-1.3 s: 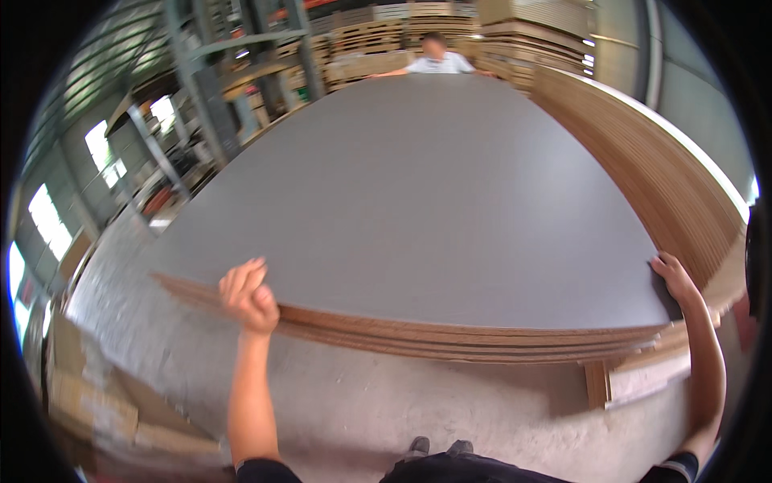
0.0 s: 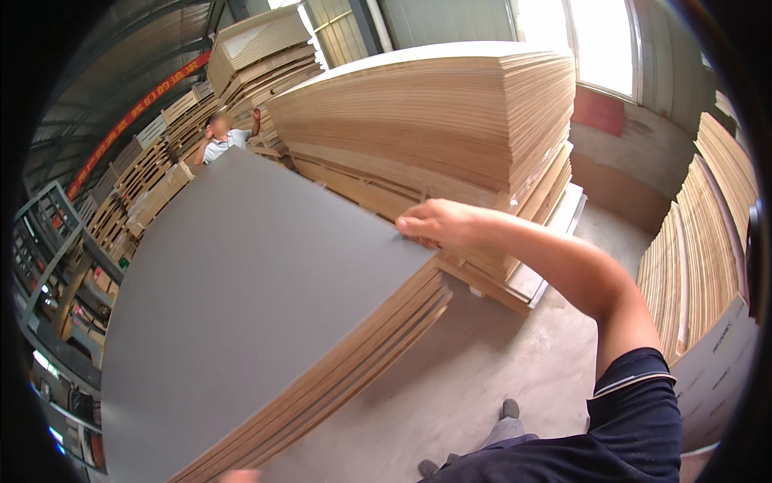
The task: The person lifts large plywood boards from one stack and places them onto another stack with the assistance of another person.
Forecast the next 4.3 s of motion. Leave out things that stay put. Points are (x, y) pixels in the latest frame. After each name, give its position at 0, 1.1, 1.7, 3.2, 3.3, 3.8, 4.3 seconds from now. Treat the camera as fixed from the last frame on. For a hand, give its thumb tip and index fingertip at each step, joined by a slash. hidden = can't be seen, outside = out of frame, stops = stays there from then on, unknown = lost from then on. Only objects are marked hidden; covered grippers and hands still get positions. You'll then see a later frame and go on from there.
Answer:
white-faced plywood boards: (428, 53) (428, 53) (454, 52) (424, 55) (426, 56) (514, 40) (373, 74)
left hand: outside/(264, 481) (504, 64)/(492, 55) (496, 63)/(485, 62) (513, 71)/(499, 62) (512, 73)/(498, 67) (511, 58)/(509, 61) (427, 75)/(430, 65)
right hand: (398, 233)/(402, 232) (529, 62)/(521, 51) (505, 59)/(499, 54) (522, 63)/(511, 51) (522, 64)/(511, 50) (515, 52)/(511, 44) (458, 68)/(457, 57)

